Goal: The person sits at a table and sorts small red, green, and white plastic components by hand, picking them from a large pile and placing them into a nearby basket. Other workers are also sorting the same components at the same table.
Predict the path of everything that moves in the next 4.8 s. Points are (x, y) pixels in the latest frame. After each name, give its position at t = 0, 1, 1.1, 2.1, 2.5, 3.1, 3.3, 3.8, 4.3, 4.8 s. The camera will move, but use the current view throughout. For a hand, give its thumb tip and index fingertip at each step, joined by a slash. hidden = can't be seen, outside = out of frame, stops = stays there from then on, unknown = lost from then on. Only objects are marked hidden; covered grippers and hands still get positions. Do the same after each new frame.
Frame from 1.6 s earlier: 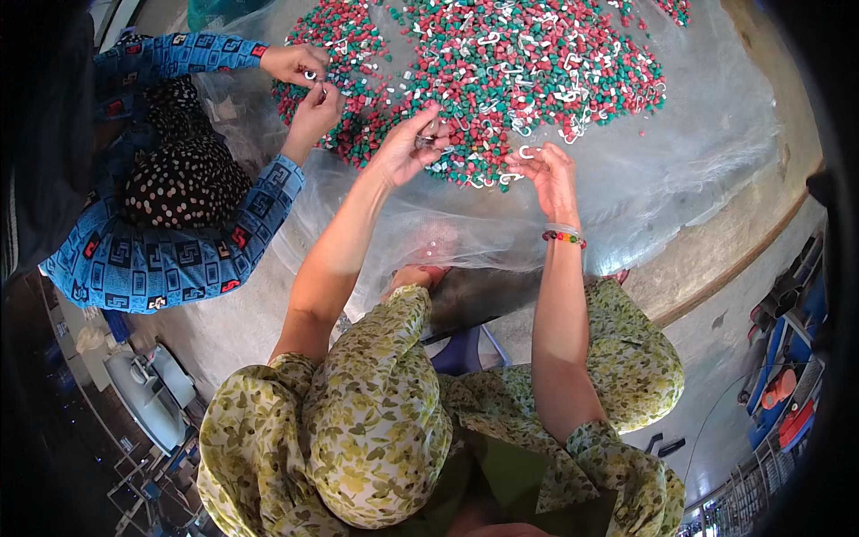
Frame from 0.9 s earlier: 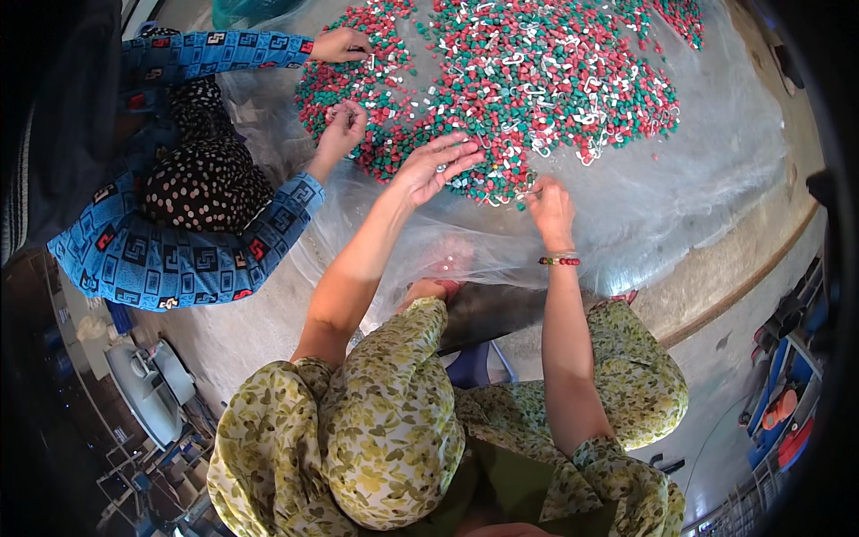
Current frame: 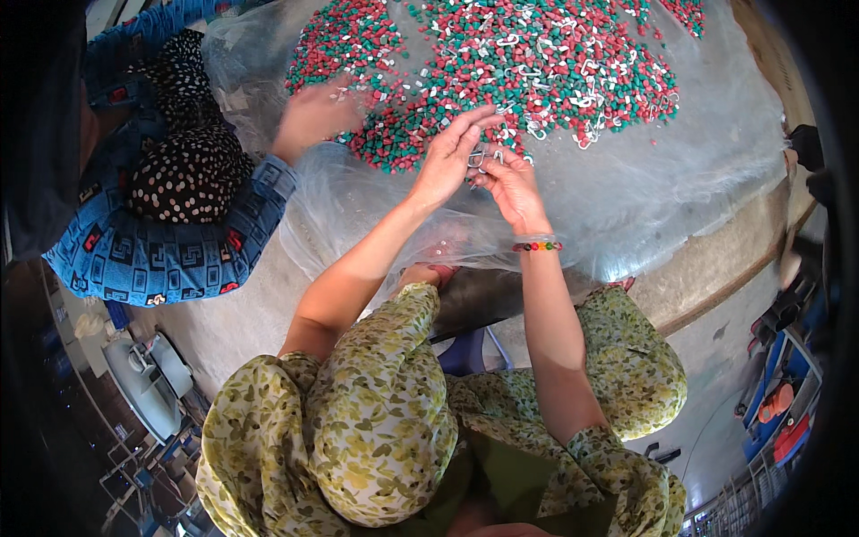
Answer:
bunch of silver metal hooks: (479, 162) (486, 164) (488, 164) (490, 161) (496, 158) (522, 166) (530, 168) (547, 174) (574, 172) hidden
bunch of silver metal hooks: hidden hidden hidden hidden hidden (438, 144) (453, 155) (477, 148) (471, 152) (463, 157)
left hand: (477, 124)/(487, 107) (482, 146)/(478, 131) (483, 151)/(479, 133) (478, 138)/(470, 140) (468, 133)/(472, 116) (437, 135)/(432, 136) (465, 147)/(472, 132) (490, 165)/(485, 151) (504, 187)/(499, 168) (486, 138)/(476, 149)
right hand: (482, 155)/(478, 147) (501, 151)/(493, 148) (503, 149)/(495, 146) (506, 152)/(497, 149) (511, 145)/(496, 141) (527, 147)/(536, 135) (515, 150)/(520, 150) (549, 158)/(541, 151) (576, 160)/(561, 149) (524, 175)/(532, 168)

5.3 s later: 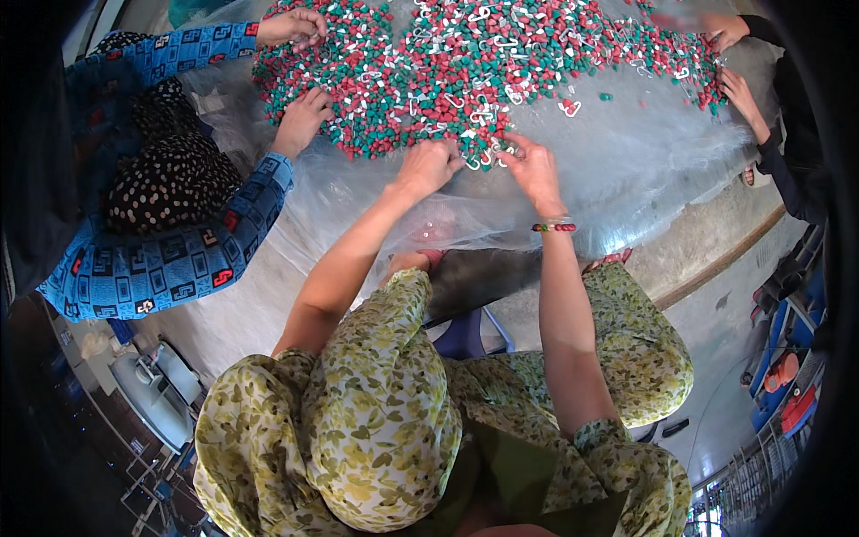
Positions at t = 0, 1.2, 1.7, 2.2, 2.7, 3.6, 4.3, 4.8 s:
bunch of silver metal hooks: hidden hidden (571, 163) (602, 159) hidden hidden hidden (550, 152)
bunch of silver metal hooks: hidden (462, 127) (509, 163) (514, 162) (439, 117) hidden (463, 150) (464, 144)
left hand: (463, 162)/(453, 158) (463, 86)/(453, 110) (502, 166)/(503, 155) (501, 167)/(503, 155) (455, 101)/(454, 102) (444, 123)/(433, 126) (480, 158)/(475, 155) (462, 130)/(460, 134)
right hand: (503, 151)/(509, 143) (515, 166)/(518, 151) (573, 145)/(572, 141) (626, 146)/(613, 139) (563, 119)/(555, 118) (508, 154)/(514, 156) (521, 131)/(528, 121) (547, 116)/(540, 132)

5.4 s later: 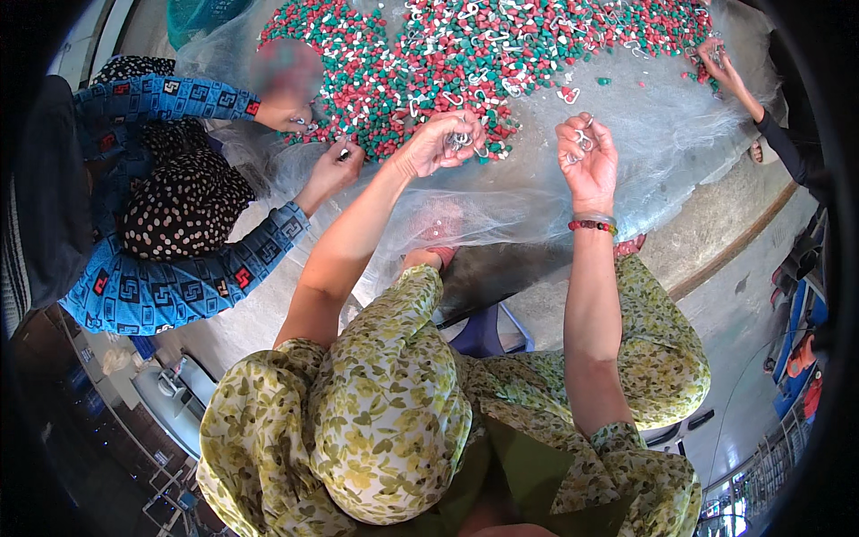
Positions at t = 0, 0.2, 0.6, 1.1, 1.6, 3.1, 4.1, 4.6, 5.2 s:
bunch of silver metal hooks: (580, 142) (570, 149) (577, 151) (555, 140) (530, 144) (483, 134) hidden hidden hidden
bunch of silver metal hooks: (456, 140) (468, 138) (463, 124) (456, 103) hidden hidden hidden hidden hidden
left hand: (473, 129)/(474, 135) (486, 146)/(490, 146) (475, 150)/(483, 140) (478, 110)/(476, 110) (534, 145)/(549, 122) (475, 101)/(505, 96) (449, 241)/(457, 199) (360, 248)/(349, 243) (398, 271)/(392, 267)
right hand: (597, 123)/(588, 120) (583, 132)/(572, 121) (579, 135)/(574, 122) (570, 117)/(548, 111) (550, 116)/(522, 102) (507, 134)/(500, 96) unknown

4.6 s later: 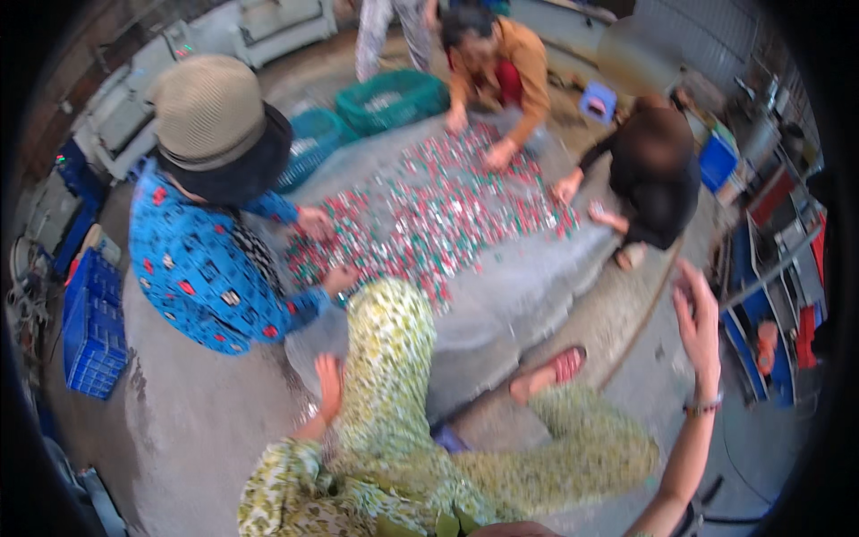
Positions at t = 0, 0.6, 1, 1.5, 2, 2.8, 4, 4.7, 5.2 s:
left hand: (348, 366)/(341, 359) (371, 399)/(365, 397) (377, 408)/(372, 408) (385, 404)/(380, 406) (390, 435)/(386, 436) (322, 337)/(317, 324) (415, 272)/(413, 267) (397, 267)/(400, 264) (416, 276)/(412, 274)
right hand: (680, 290)/(679, 257) (551, 229)/(534, 206) (493, 253)/(483, 247) (491, 252)/(484, 254) (486, 241)/(459, 263) (483, 299)/(474, 319) (473, 250)/(477, 227) (444, 272)/(442, 270) (466, 312)/(466, 303)

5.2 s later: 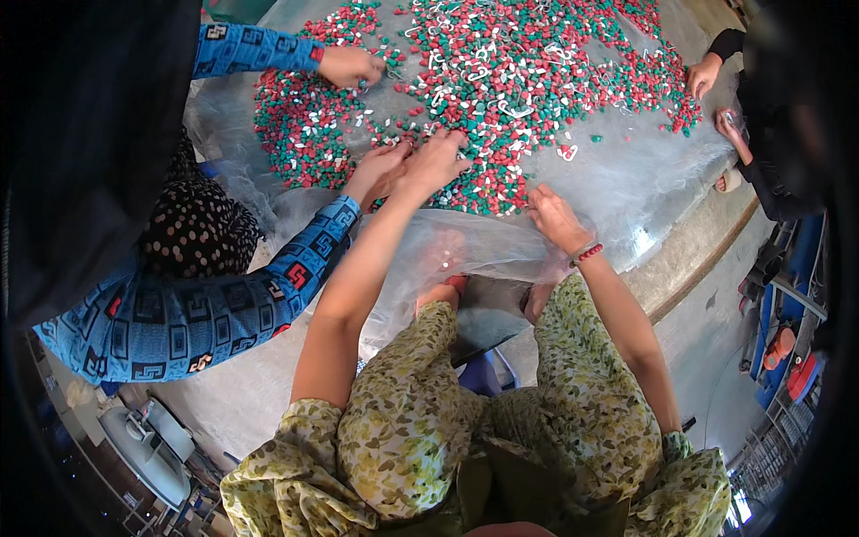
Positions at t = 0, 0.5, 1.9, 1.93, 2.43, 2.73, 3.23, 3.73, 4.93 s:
handful of silver metal hooks: (460, 156) (455, 156) (460, 149) (459, 157) (440, 141) (477, 113) (491, 150) (469, 157) hidden
left hand: (466, 156)/(458, 149) (461, 149)/(461, 148) (459, 155)/(452, 168) (455, 158)/(452, 175) (433, 97)/(460, 134) (474, 74)/(500, 97) (510, 161)/(510, 150) (483, 168)/(479, 157) (497, 197)/(491, 193)
right hand: (530, 212)/(532, 200) (538, 165)/(529, 148) (525, 152)/(530, 146) (527, 148)/(532, 140) (528, 151)/(536, 149) (523, 171)/(528, 152) (516, 158)/(514, 170) (540, 145)/(530, 152) (537, 190)/(551, 180)

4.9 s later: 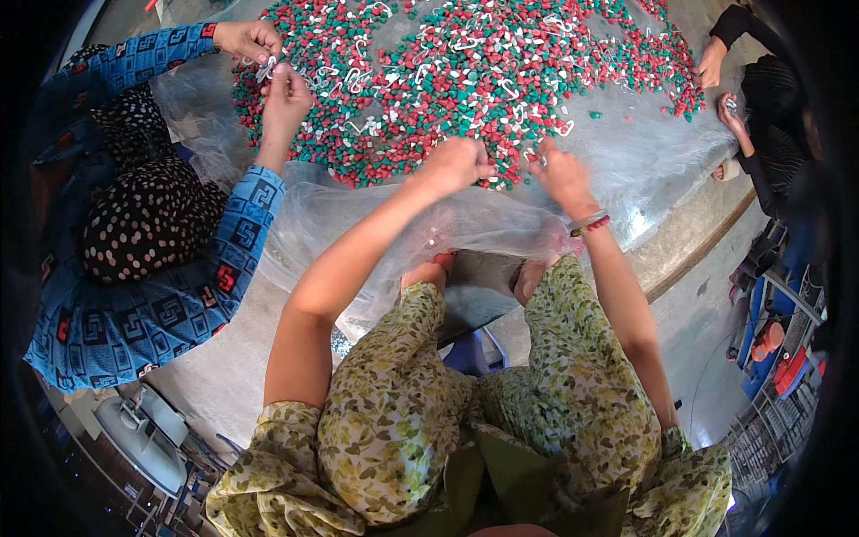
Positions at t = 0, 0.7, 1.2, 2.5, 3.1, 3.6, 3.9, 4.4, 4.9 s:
handful of silver metal hooks: hidden (408, 112) hidden (428, 147) (415, 132) (401, 116) hidden hidden hidden
handful of silver metal hooks: hidden (541, 149) hidden hidden (593, 136) (542, 144) (560, 122) hidden hidden
left hand: (489, 168)/(482, 164) (393, 92)/(392, 111) (427, 145)/(419, 132) (425, 158)/(428, 140) (436, 123)/(427, 135) (418, 88)/(425, 94) (418, 74)/(404, 75) (440, 108)/(428, 121) (474, 40)/(467, 31)
right hand: (531, 162)/(546, 152) (541, 130)/(543, 144) (513, 93)/(519, 91) (521, 123)/(515, 140) (576, 99)/(560, 112) (529, 120)/(522, 121) (565, 106)/(553, 103) (562, 127)/(574, 132) (548, 143)/(559, 133)

